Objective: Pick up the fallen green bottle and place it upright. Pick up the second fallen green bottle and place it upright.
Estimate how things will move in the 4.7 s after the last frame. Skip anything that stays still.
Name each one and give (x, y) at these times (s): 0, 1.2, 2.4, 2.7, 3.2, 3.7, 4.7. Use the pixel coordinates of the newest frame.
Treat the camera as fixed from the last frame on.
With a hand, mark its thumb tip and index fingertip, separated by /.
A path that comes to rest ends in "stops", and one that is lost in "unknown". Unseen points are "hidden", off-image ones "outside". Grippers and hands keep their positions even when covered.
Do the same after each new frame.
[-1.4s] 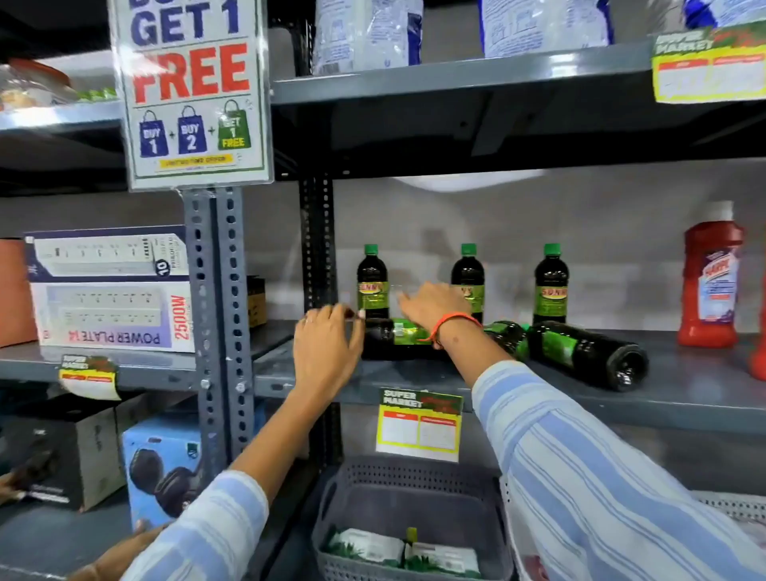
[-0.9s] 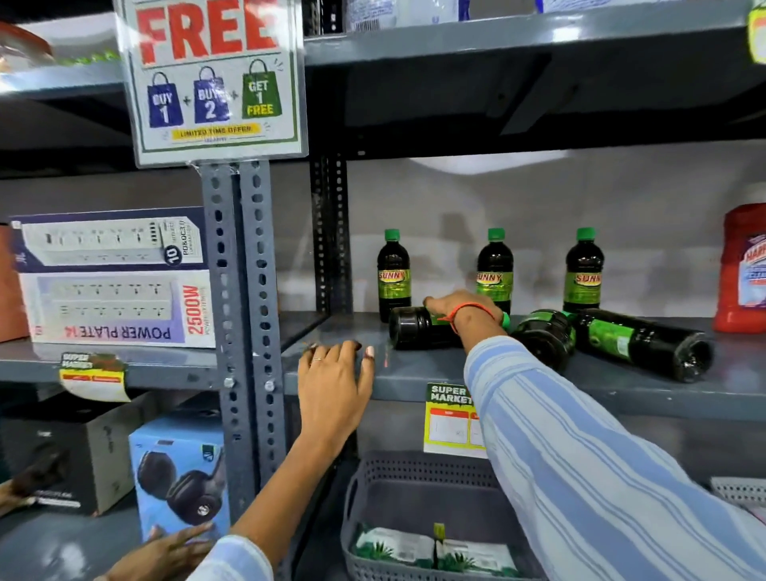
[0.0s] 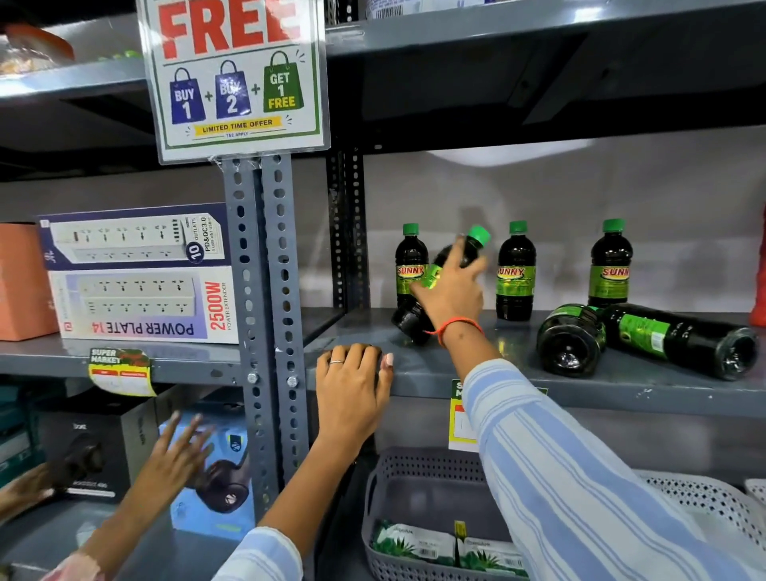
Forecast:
dark Sunny bottle with green cap and label: (438, 287) (397, 288) (380, 290) stops
dark Sunny bottle with green cap and label: (571, 338) (571, 338) (571, 338) (571, 338) (571, 338) (556, 338) (556, 290)
left hand: (381, 351)/(371, 364) (378, 359)/(362, 365) (377, 364)/(361, 371) (378, 367)/(359, 346) (489, 361)/(467, 358) (515, 365)/(503, 372) (516, 364)/(505, 369)
right hand: (413, 284)/(462, 238) (371, 328)/(415, 304) (370, 342)/(378, 322) (366, 319)/(382, 311) (534, 281)/(561, 284) (534, 305)/(565, 299) (526, 330)/(563, 294)

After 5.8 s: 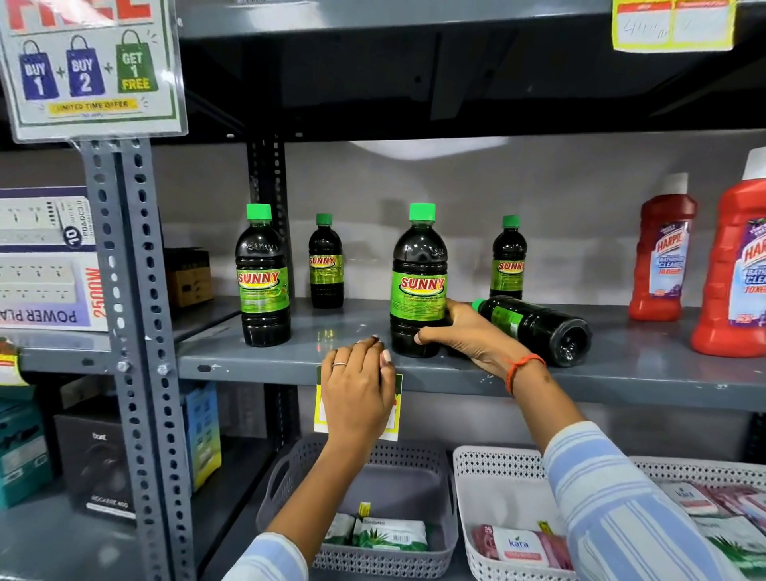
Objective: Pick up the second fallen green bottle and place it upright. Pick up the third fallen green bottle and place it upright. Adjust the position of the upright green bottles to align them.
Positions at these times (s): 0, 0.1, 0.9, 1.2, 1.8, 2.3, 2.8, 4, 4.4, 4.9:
dark Sunny bottle with green cap and label: (535, 329) (535, 329) (526, 327) (527, 286) (530, 284) (533, 285) (530, 283) (544, 288) (549, 285) (552, 289)
left hand: (380, 351)/(377, 347) (382, 351)/(372, 333) (499, 357)/(477, 380) (526, 356)/(481, 378) (515, 358)/(481, 372) (515, 360)/(481, 369) (516, 359)/(481, 369) (559, 351)/(531, 340) (564, 344)/(535, 334) (503, 317)/(456, 295)
right hand: (413, 339)/(410, 311) (412, 339)/(410, 310) (500, 331)/(519, 319) (505, 298)/(537, 281) (522, 313)/(545, 294) (511, 329)/(528, 307) (505, 331)/(522, 304) (573, 350)/(556, 322) (570, 351)/(560, 314) (552, 321)/(563, 283)

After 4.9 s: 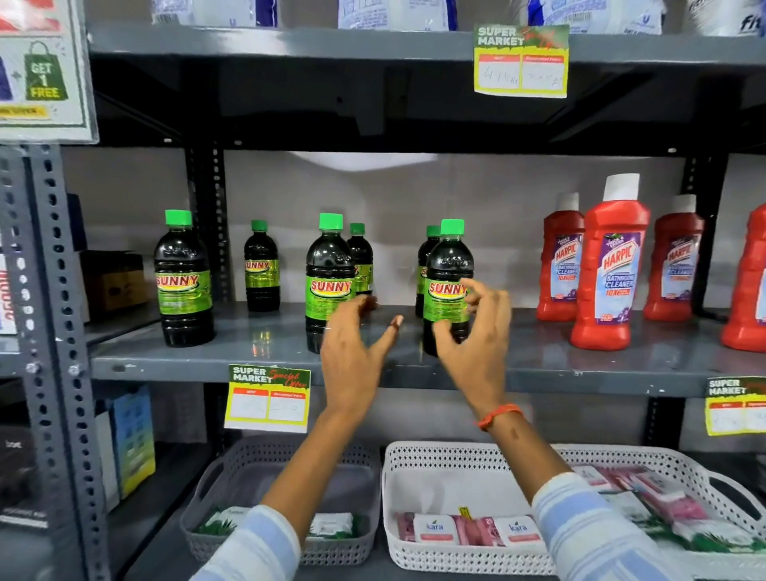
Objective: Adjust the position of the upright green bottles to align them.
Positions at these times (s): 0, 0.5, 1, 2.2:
left hand: (394, 316)/(357, 296) (329, 338)/(326, 319) (327, 328)/(311, 304) (194, 328)/(155, 323)
right hand: (434, 319)/(447, 286) (345, 333)/(349, 311) (353, 318)/(375, 285) (205, 312)/(213, 306)

